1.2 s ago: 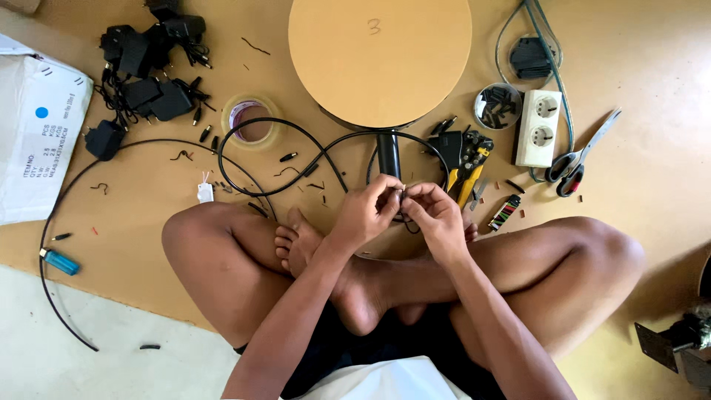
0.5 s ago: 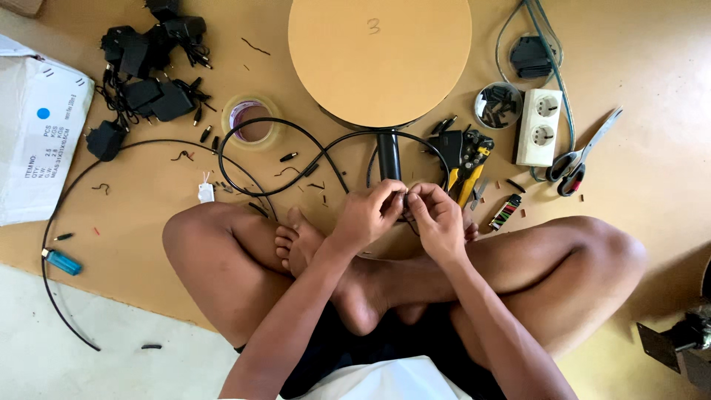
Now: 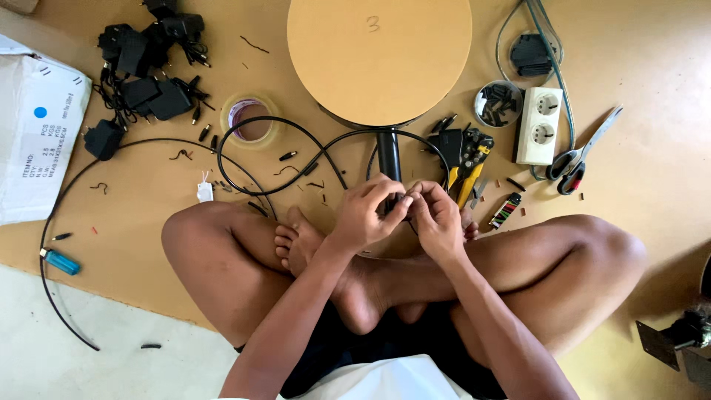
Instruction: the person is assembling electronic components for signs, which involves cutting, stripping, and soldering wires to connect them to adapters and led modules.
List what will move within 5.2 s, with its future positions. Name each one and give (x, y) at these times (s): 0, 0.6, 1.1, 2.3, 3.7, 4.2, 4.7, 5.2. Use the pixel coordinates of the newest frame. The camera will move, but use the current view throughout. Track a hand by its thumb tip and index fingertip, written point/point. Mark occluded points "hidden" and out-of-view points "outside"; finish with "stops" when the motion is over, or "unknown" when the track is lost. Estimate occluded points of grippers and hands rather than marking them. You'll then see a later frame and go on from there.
black cable with stripped wire ends: (408, 197) (412, 195) (409, 198) (406, 199) (406, 198) (401, 225) (402, 225) (396, 227)
left hand: (407, 196)/(409, 190) (409, 193)/(416, 182) (406, 194)/(408, 191) (402, 195)/(402, 192) (394, 187)/(407, 186) (383, 220)/(400, 222) (390, 229)/(395, 230) (395, 225)/(390, 221)
right hand: (415, 192)/(408, 195) (418, 193)/(412, 197) (418, 194)/(414, 197) (414, 194)/(407, 193) (413, 195)/(411, 198) (396, 216)/(400, 227) (398, 226)/(407, 239) (394, 228)/(396, 231)

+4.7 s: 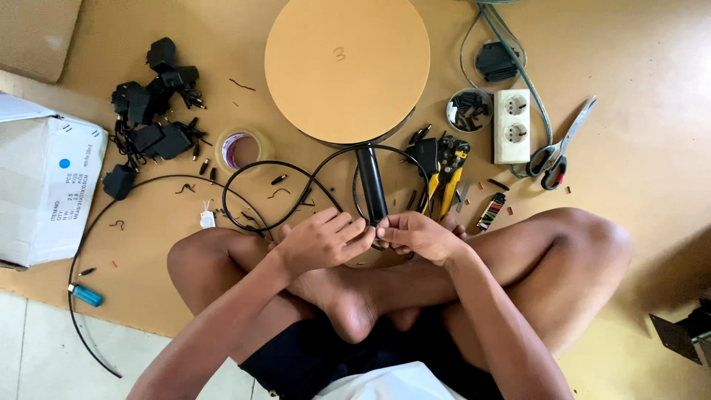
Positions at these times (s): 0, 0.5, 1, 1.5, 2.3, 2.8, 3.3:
left hand: (362, 236)/(368, 236) (369, 233)/(367, 229) (363, 222)/(366, 227) (360, 226)/(368, 211) (370, 232)/(370, 234) (357, 231)/(370, 227) (363, 229)/(366, 224)
right hand: (373, 233)/(383, 245) (371, 236)/(374, 238) (373, 223)/(372, 227) (372, 232)/(377, 231) (377, 221)/(378, 218) (374, 234)/(379, 231) (376, 234)/(379, 231)

